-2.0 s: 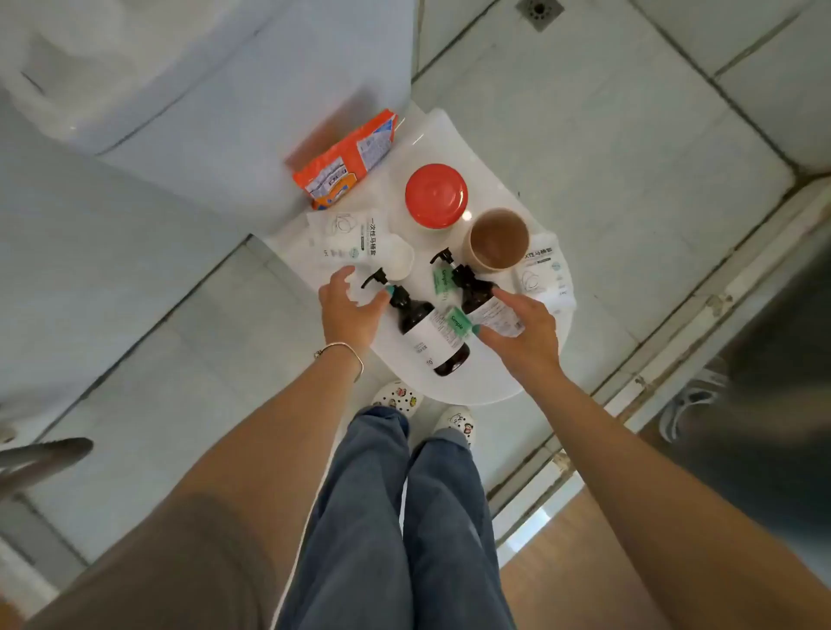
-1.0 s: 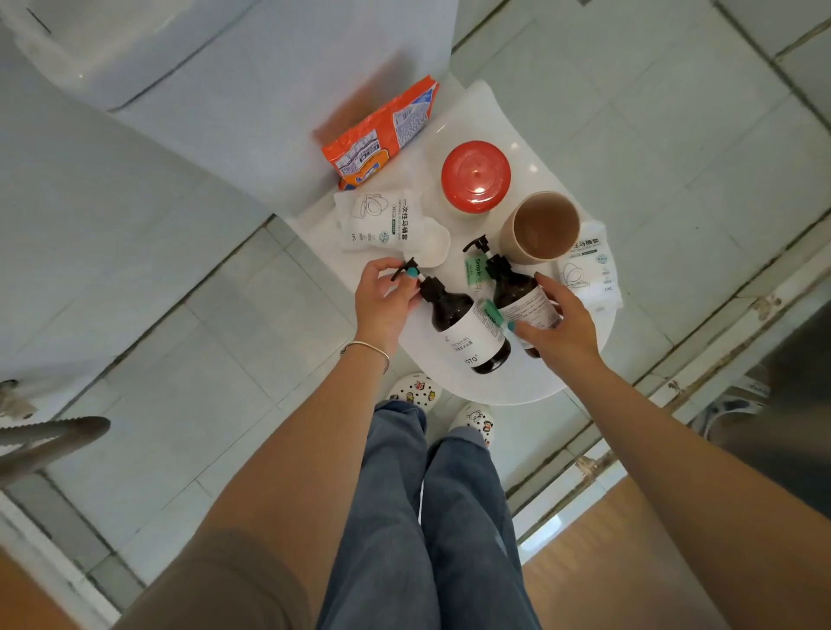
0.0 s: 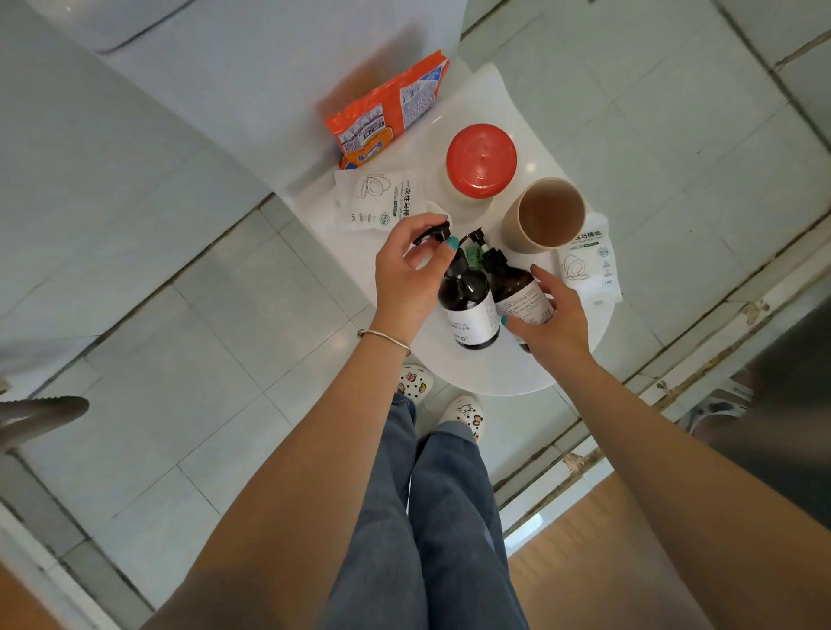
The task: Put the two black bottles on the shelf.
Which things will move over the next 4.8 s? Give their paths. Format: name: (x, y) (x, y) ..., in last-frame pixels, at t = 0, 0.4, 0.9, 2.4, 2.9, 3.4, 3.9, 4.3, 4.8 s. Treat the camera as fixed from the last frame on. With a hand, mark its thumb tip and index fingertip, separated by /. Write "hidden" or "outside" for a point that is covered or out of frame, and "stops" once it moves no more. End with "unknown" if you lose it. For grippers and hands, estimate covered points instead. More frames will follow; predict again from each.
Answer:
black pump bottle with white label: (467, 299) (450, 268) (453, 278) (446, 275) (530, 280) hidden hidden hidden hidden
black pump bottle with white label: (518, 296) (519, 296) (510, 295) (516, 305) (626, 321) hidden hidden hidden hidden
left hand: (450, 250)/(443, 225) (453, 247)/(449, 216) (459, 262)/(457, 232) (465, 304)/(451, 253) (559, 322)/(539, 230) unknown
right hand: (503, 316)/(533, 269) (495, 315)/(527, 271) (483, 313)/(515, 273) (504, 296)/(522, 267) (647, 260)/(645, 218) unknown

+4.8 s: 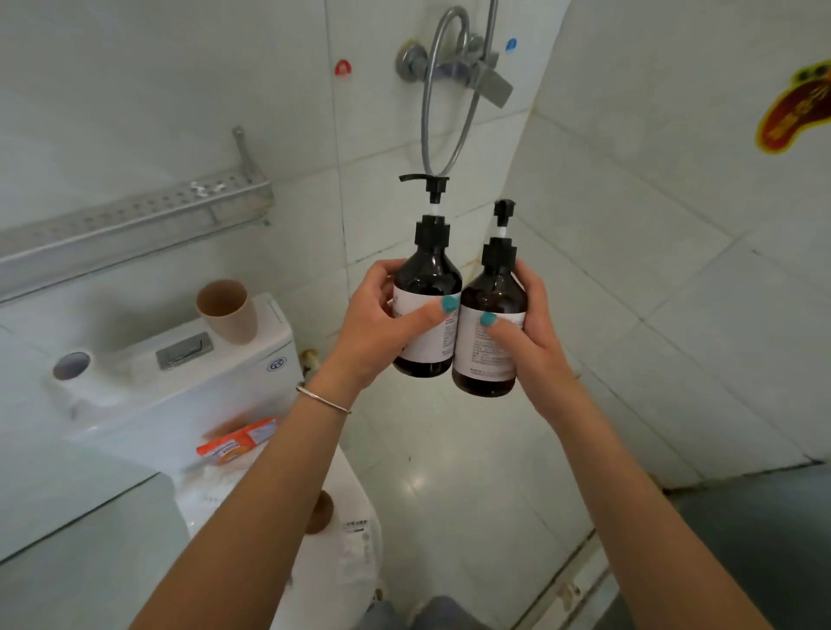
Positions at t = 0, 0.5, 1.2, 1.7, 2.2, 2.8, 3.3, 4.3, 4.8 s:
black pump bottle with white label: (426, 301) (411, 195) (212, 99) (152, 112) (164, 135) stops
black pump bottle with white label: (491, 322) (454, 201) (268, 96) (207, 112) (213, 130) stops
left hand: (449, 305)/(421, 268) (430, 195)/(388, 186) (233, 121)/(178, 87) (189, 135)/(128, 98) (197, 152)/(136, 123) (196, 155)/(139, 116) (192, 160)/(138, 115) (190, 160)/(140, 115) (191, 163)/(134, 120)
right hand: (483, 321)/(505, 259) (453, 209)/(452, 171) (266, 115)/(259, 65) (204, 137)/(207, 90) (208, 150)/(213, 108) (208, 159)/(219, 104) (212, 157)/(218, 108) stops

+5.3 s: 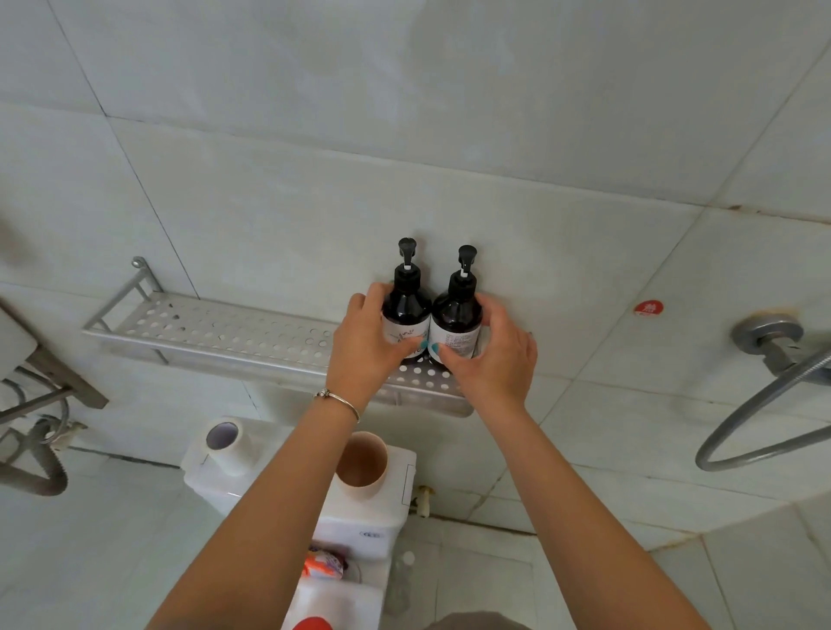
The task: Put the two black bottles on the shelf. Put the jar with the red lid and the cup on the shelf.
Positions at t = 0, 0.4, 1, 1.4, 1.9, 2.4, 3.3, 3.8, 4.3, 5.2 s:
jar with red lid: (312, 625) (312, 625) (312, 625) (312, 625) (312, 625) (312, 625) (312, 625) (312, 625) (312, 625) outside
left hand: (420, 341)/(396, 289) (419, 340)/(399, 286) (410, 339)/(401, 286) (413, 344)/(394, 283) (415, 341)/(394, 288) (418, 338)/(400, 283) (419, 426)/(391, 378) (395, 623)/(334, 597) outside outside
right hand: (438, 347)/(474, 298) (437, 347)/(474, 297) (437, 348)/(473, 297) (436, 346)/(476, 295) (438, 347)/(477, 296) (437, 347)/(479, 296) (437, 422)/(471, 372) (431, 584)/(439, 508) outside/(384, 617) outside/(292, 625)

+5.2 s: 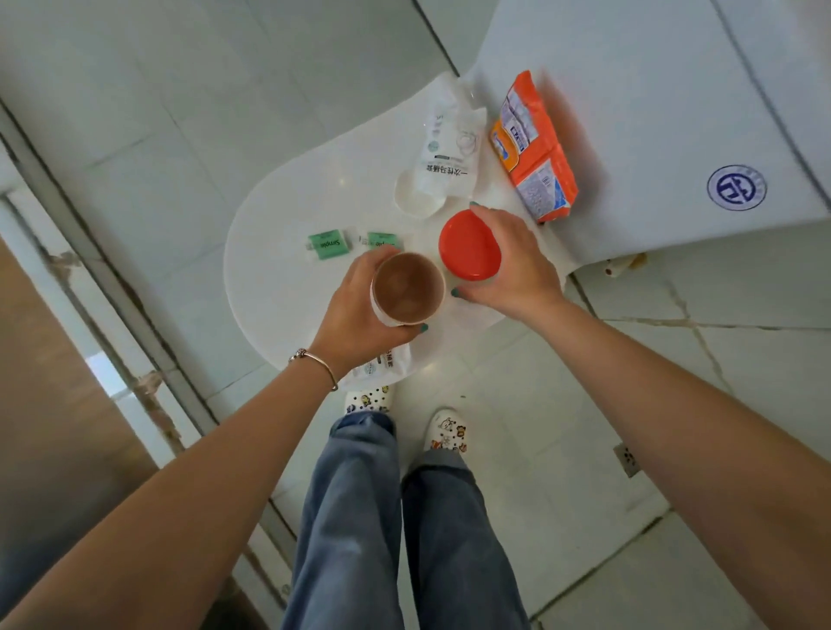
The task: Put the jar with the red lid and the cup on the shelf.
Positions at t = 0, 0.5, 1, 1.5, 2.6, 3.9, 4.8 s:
jar with red lid: (469, 248) (485, 240) hidden hidden hidden hidden hidden
beige cup: (406, 290) (388, 242) hidden hidden hidden hidden hidden
left hand: (425, 328)/(397, 255) (421, 282)/(368, 201) unknown
right hand: (451, 292)/(477, 206) (453, 272)/(511, 189) unknown

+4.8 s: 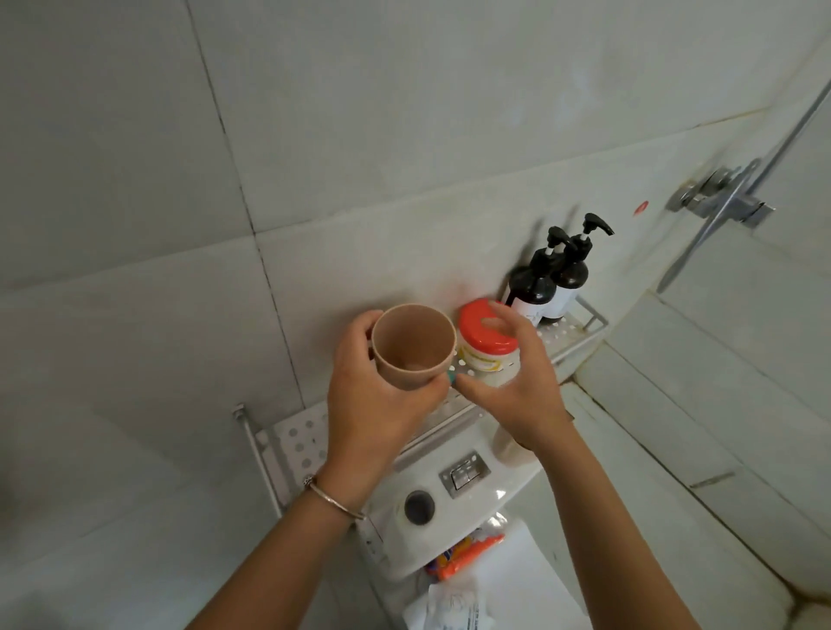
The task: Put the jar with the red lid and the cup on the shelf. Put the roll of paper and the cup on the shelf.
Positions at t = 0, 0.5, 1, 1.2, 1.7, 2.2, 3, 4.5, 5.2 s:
beige cup: (413, 347) (459, 330) (474, 374) (499, 347) (501, 315) (408, 379) (405, 369) (421, 400) (421, 400)
beige cup: (510, 447) (510, 447) (510, 447) (510, 447) (510, 447) (510, 447) (510, 447) (510, 447) (524, 432)
left hand: (454, 378)/(396, 313) (508, 361)/(390, 167) (467, 438)/(476, 240) (513, 384)/(458, 193) (523, 419)/(473, 247) (405, 422)/(380, 347) (414, 431)/(390, 361) (449, 564)/(404, 478) (441, 528)/(415, 477)
right hand: (445, 376)/(486, 308) (473, 387)/(487, 287) (545, 381)/(504, 275) (547, 367)/(489, 269) (539, 329)/(535, 222) (416, 405)/(439, 318) (402, 391)/(445, 343) (493, 512)/(562, 463) (496, 448)/(545, 424)

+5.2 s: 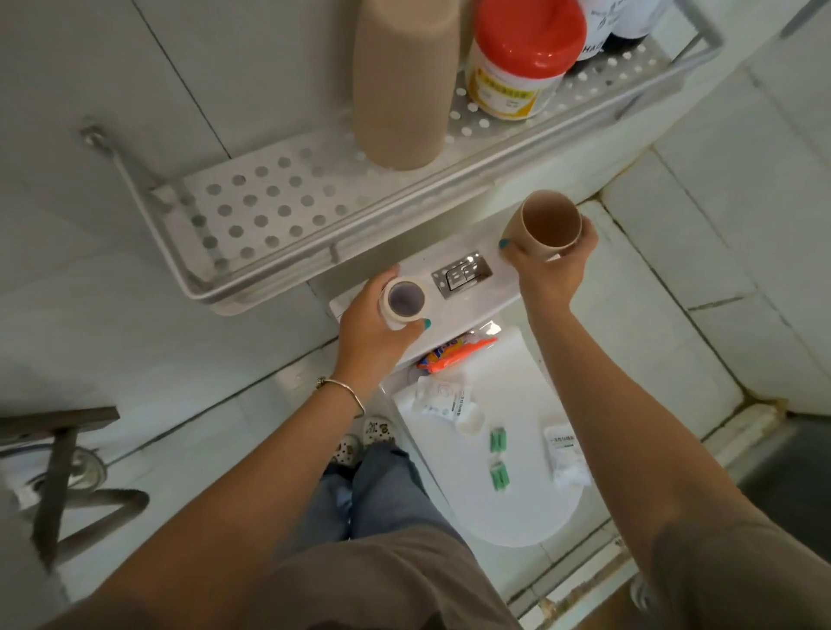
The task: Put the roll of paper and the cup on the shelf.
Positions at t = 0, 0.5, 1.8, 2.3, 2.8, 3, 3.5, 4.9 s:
beige cup: (543, 226) (525, 298) (252, 101) (131, 119) stops
white roll of paper: (404, 303) (415, 340) (97, 119) (37, 40) hidden hidden hidden hidden
left hand: (428, 326)/(400, 273) (460, 366)/(419, 298) (167, 141)/(39, 19) (101, 50)/outside unknown
right hand: (503, 245)/(570, 220) (484, 314)/(561, 279) (267, 155)/(364, 77) (233, 138)/outside unknown

